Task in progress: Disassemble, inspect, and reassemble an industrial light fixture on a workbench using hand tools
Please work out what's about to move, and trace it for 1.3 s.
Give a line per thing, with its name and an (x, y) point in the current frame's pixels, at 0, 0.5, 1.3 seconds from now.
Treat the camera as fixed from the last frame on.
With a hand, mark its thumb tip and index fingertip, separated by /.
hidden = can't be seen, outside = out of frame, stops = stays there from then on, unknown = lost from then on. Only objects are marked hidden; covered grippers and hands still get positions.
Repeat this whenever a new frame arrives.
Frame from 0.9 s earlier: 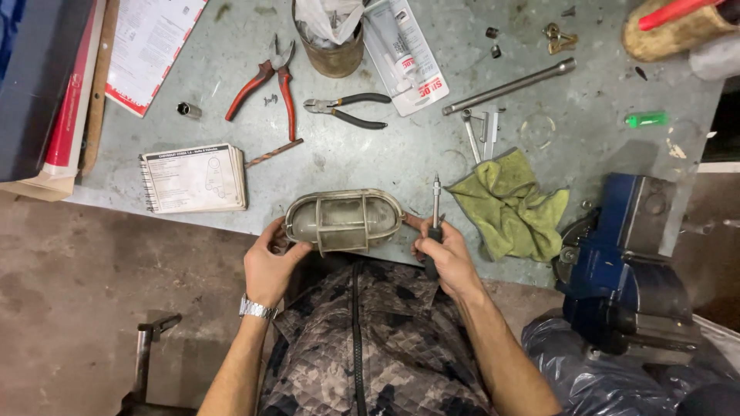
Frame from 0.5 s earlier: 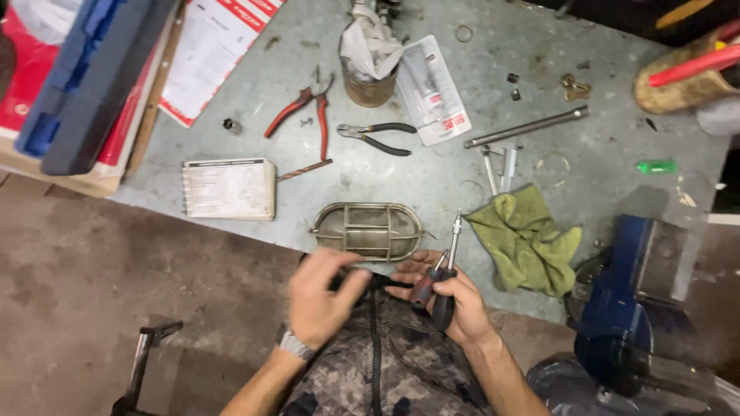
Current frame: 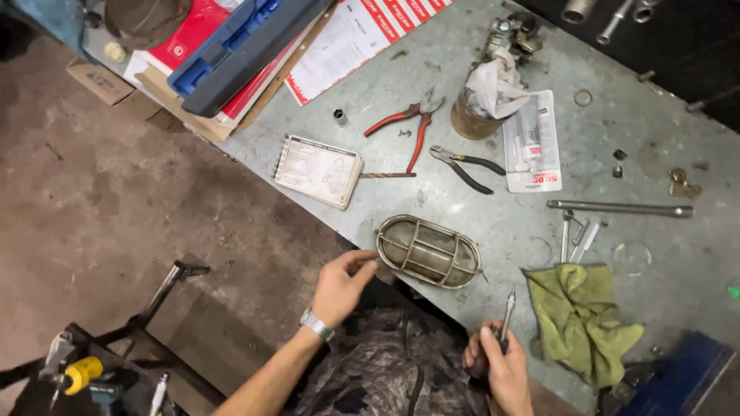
black-handled bit screwdriver: (505, 329) (386, 332) outside
left hand: (377, 264)/(382, 257) (368, 315)/(376, 300) outside
right hand: (480, 329)/(478, 331) (375, 354)/(380, 354) outside

